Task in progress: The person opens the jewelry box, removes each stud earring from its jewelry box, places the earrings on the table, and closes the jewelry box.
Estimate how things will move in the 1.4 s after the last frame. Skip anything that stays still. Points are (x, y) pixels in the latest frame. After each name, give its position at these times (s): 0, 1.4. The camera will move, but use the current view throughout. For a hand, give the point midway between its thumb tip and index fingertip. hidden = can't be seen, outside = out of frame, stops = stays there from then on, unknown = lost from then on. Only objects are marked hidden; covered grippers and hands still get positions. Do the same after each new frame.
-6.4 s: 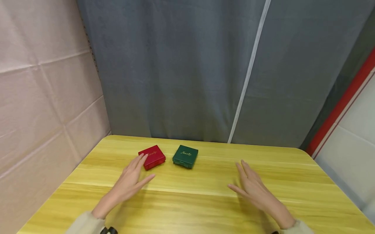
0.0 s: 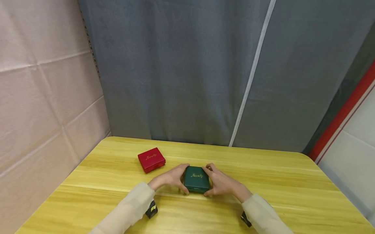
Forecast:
green jewelry box lid with gold lettering: (197, 177) (203, 187)
green jewelry box base with black insert: (197, 190) (203, 201)
left hand: (189, 179) (194, 188)
right hand: (202, 182) (209, 191)

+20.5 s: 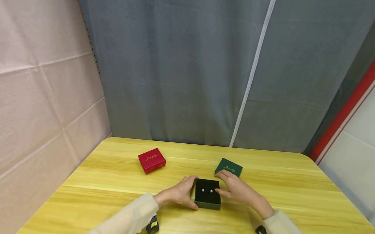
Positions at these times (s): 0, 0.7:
right hand: (215, 184) (210, 194)

